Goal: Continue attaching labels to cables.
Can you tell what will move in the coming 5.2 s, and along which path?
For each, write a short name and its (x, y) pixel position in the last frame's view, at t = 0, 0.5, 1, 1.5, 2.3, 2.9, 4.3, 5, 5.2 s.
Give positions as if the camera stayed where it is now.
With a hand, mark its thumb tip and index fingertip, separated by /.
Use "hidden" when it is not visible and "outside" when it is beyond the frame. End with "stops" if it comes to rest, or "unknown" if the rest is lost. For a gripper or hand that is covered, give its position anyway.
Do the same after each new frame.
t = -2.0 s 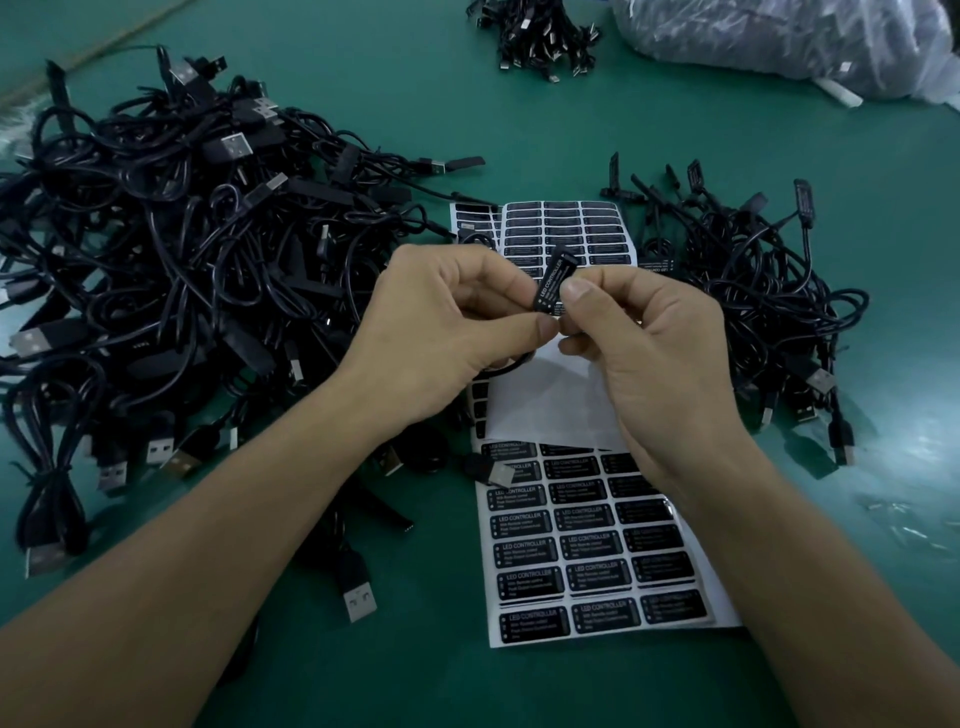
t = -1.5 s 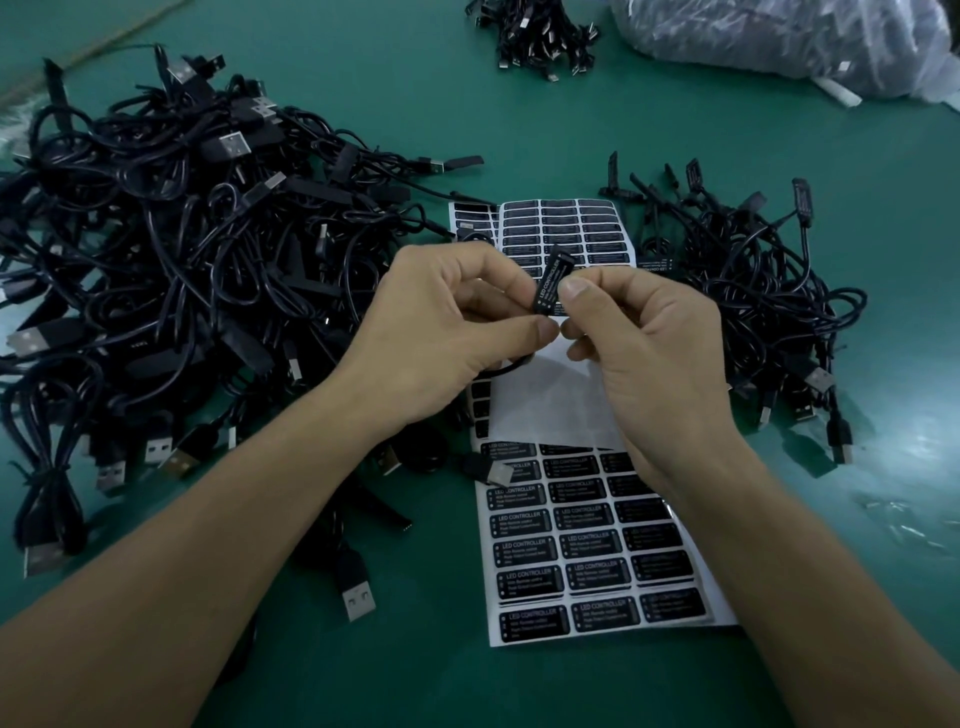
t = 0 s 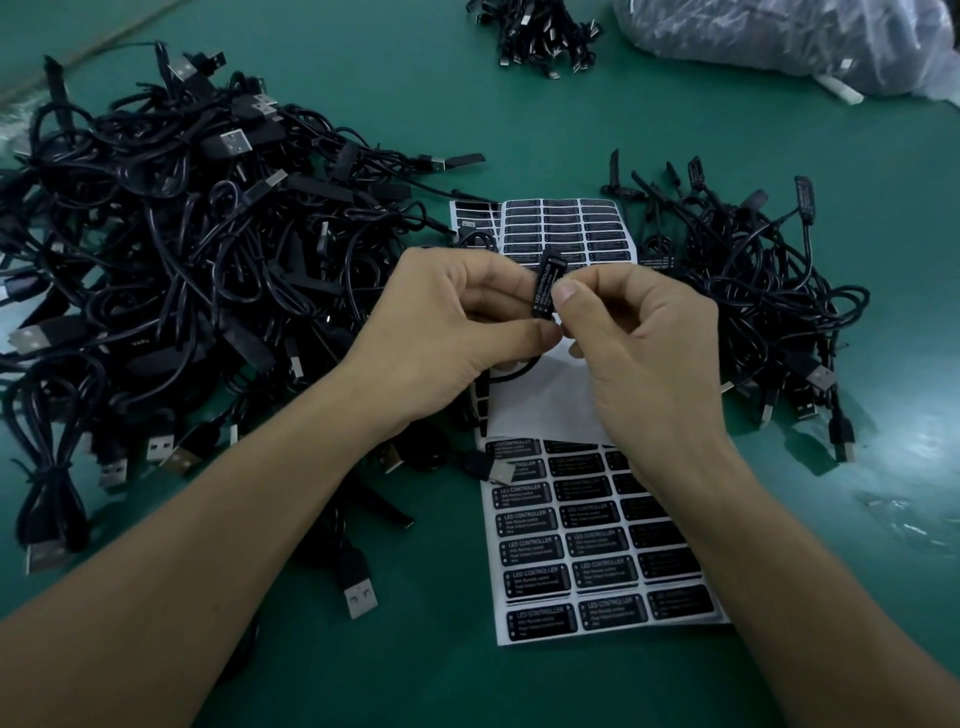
left hand: (554, 339)/(551, 310) (556, 338)/(552, 309) (544, 315)/(551, 309) (543, 319)/(549, 309) (547, 332)/(555, 307) stops

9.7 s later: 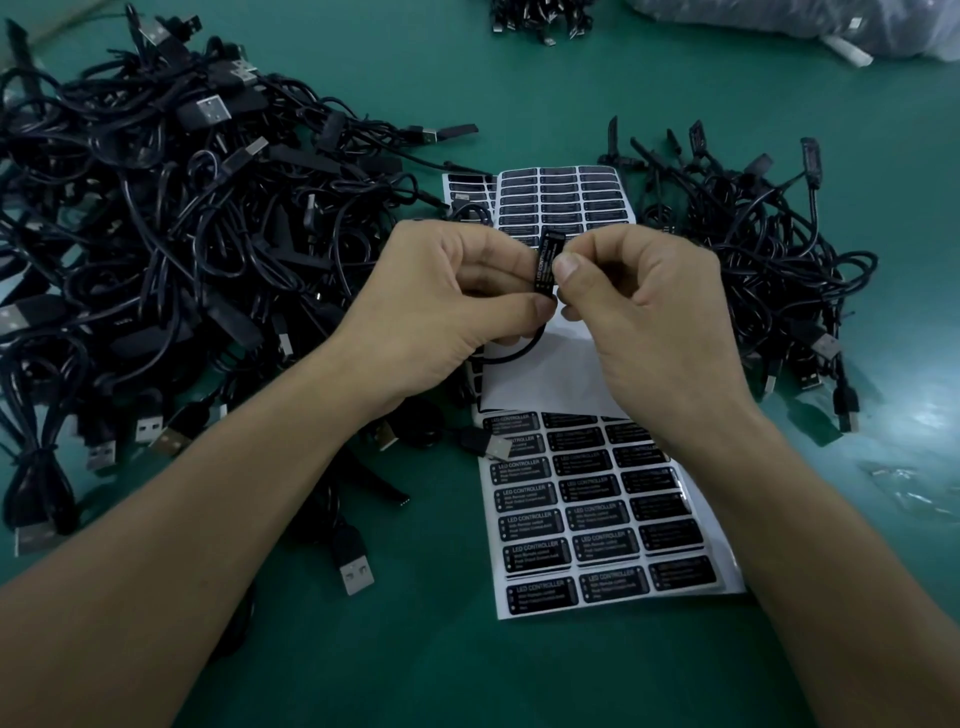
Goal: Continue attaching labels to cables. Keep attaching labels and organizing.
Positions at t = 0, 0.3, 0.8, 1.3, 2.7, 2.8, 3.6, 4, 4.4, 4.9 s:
black USB cable: (528, 347) (528, 347) (529, 346) (526, 348) (676, 284) (726, 267) hidden hidden hidden hidden
black USB cable: (470, 212) (470, 212) (470, 212) (470, 212) (470, 212) (466, 216) (546, 223) (593, 203) (696, 157) (531, 255)
left hand: (544, 317)/(548, 291) (545, 317)/(548, 288) (538, 290)/(544, 288) (527, 296)/(544, 297) (424, 161)/(451, 173) (432, 206)/(444, 196) (497, 227)/(493, 222) (490, 217)/(514, 140) (542, 292)/(521, 317) (408, 177)/(446, 197)
right hand: (552, 252)/(547, 273) (555, 253)/(549, 270) (555, 254)/(548, 271) (538, 257)/(578, 250) (724, 173)/(699, 152) (842, 162)/(792, 156) (542, 265)/(593, 138) (600, 216)/(607, 226) (655, 194)/(669, 284) (539, 279)/(540, 330)

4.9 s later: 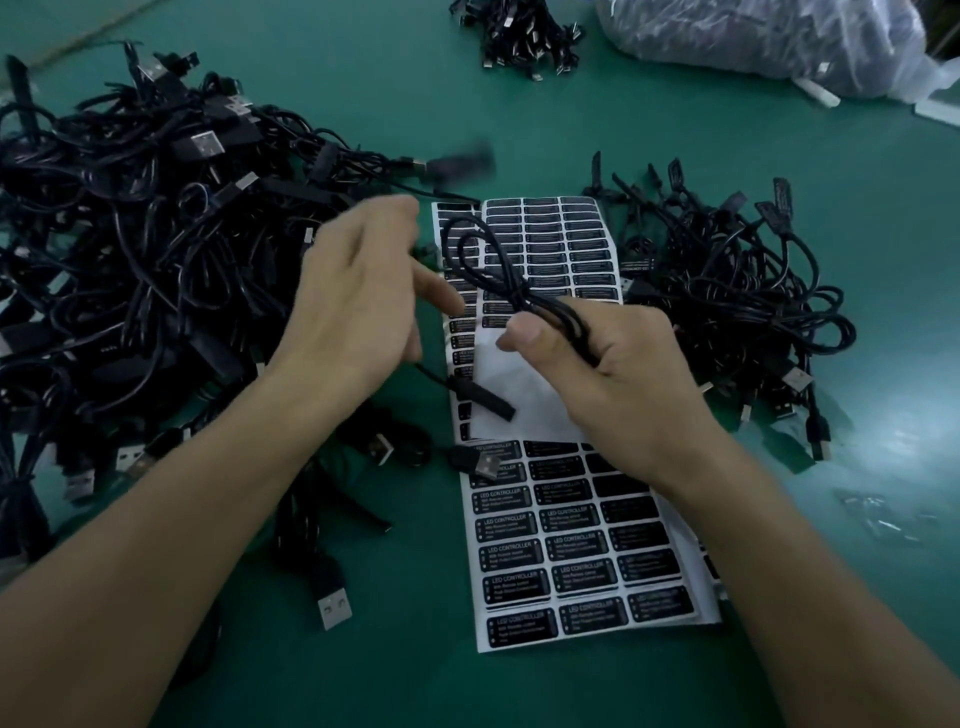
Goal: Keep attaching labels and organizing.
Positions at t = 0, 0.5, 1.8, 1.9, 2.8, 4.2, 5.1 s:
black USB cable: (514, 288) (471, 330) (425, 383) (428, 395) (422, 457) (418, 440) (420, 413)
partly used label sheet: (552, 303) (552, 303) (569, 294) (560, 303) (564, 341) (556, 320) (552, 339)
small black label: (498, 320) (498, 320) (511, 324) (506, 338) (511, 365) (510, 318) (509, 327)
left hand: (396, 212)/(433, 229) (405, 197)/(449, 246) (440, 253)/(455, 275) (459, 247)/(461, 285) (548, 385)/(493, 333) (517, 348)/(452, 309) (483, 316)/(424, 283)
right hand: (521, 312)/(524, 359) (486, 360)/(487, 374) (592, 323)/(594, 332) (583, 330)/(584, 318) (546, 364)/(545, 323) (533, 346)/(539, 321) (505, 345)/(536, 323)

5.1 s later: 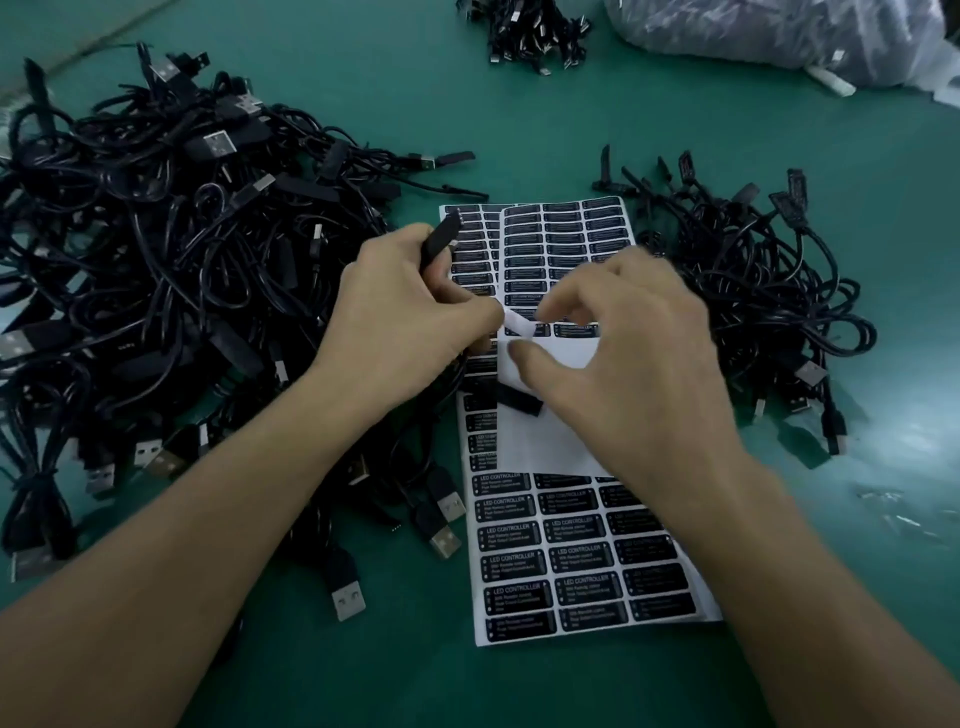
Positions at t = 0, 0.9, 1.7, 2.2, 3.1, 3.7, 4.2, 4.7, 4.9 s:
black USB cable: (429, 408) (434, 392) (451, 403) (483, 413) (485, 414) (488, 422) stops
small black label: (518, 321) (546, 287) (561, 254) (552, 261) (544, 275) (543, 274) (543, 274) (541, 267) (543, 263)
left hand: (492, 311)/(433, 278) (468, 228)/(467, 285) (533, 282)/(552, 289) (545, 321)/(535, 307) (541, 326)/(530, 306) (545, 329)/(526, 308) (546, 326)/(532, 306) (532, 305)/(530, 308) (529, 307)/(528, 311)
right hand: (514, 339)/(544, 318) (549, 292)/(544, 302) (558, 272)/(557, 268) (553, 276)/(552, 275) (547, 279)/(544, 287) (547, 280)/(543, 284) (548, 278)/(544, 283) (541, 277)/(541, 279) (537, 279)/(556, 275)

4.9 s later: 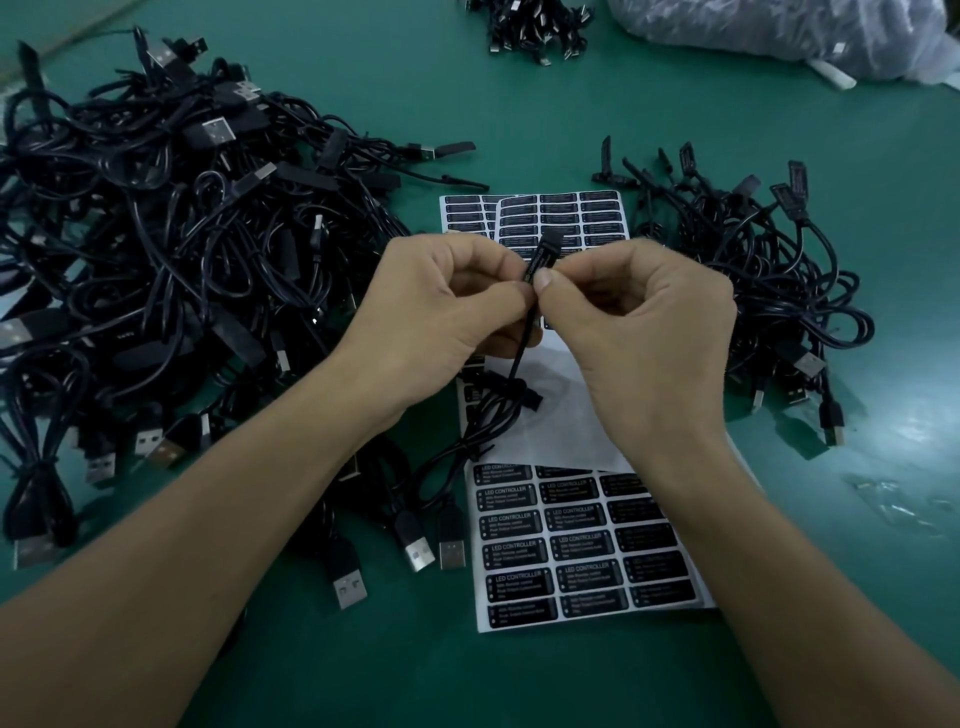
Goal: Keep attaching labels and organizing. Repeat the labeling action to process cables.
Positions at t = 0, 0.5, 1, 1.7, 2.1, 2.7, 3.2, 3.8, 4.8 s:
black USB cable: (485, 417) (480, 420) (472, 377) (724, 250) hidden hidden hidden hidden hidden
black USB cable: (510, 389) (510, 389) (510, 389) (510, 389) (503, 366) (502, 262) (505, 265) (475, 287) (471, 291)
partly used label sheet: (557, 330) (557, 330) (557, 330) (557, 330) (557, 330) (553, 303) (519, 309) (524, 321) (519, 333)
small black label: (545, 255) (558, 257) (475, 196) (694, 109) hidden hidden hidden hidden hidden
left hand: (530, 299)/(529, 302) (541, 297)/(531, 297) (491, 215)/(489, 218) (482, 254)/(493, 274) (546, 377)/(519, 358) (518, 262)/(501, 272) (489, 279)/(519, 284) (488, 277)/(530, 277) (529, 285)/(542, 308)
right hand: (538, 271)/(558, 267) (546, 250)/(548, 261) (493, 284)/(496, 294) (752, 196)/(715, 196) (745, 238)/(839, 181) (569, 321)/(619, 250) (546, 312)/(561, 323) (571, 302)/(567, 328) (553, 306)/(535, 333)

